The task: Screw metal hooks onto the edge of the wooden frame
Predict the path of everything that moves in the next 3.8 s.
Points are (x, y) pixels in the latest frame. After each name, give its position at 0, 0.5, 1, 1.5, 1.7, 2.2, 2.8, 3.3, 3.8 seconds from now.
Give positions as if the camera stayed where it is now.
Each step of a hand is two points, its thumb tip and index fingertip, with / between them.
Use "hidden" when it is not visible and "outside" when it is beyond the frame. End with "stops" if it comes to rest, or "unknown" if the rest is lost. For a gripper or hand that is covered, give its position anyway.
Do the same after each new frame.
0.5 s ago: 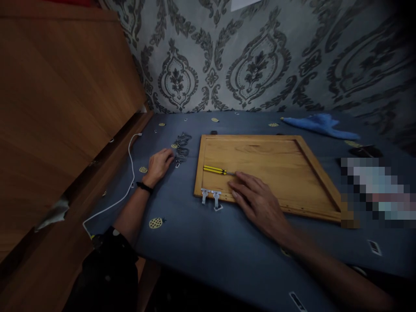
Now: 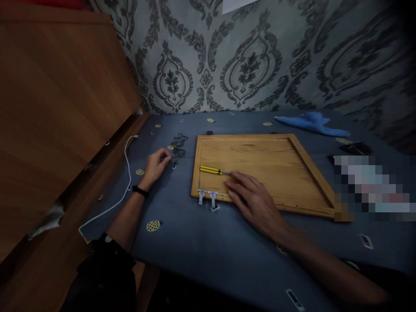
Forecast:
silver metal hook: (176, 157) (185, 163) (199, 173) (217, 181) (222, 188) (232, 199) (227, 199) (225, 200) (224, 202)
left hand: (171, 156)/(169, 158) (182, 158)/(177, 160) (200, 166)/(194, 167) (223, 176)/(217, 175) (231, 181)/(226, 181) (225, 197)/(221, 183) (229, 216)/(223, 196) (226, 213)/(224, 197) (226, 211)/(223, 198)
right hand: (230, 191)/(224, 184) (231, 191)/(223, 183) (221, 187)/(209, 179) (222, 190)/(217, 189) (225, 198)/(224, 199) (231, 206)/(234, 214) (226, 206)/(226, 214) (234, 206)/(227, 209) (240, 213)/(224, 204)

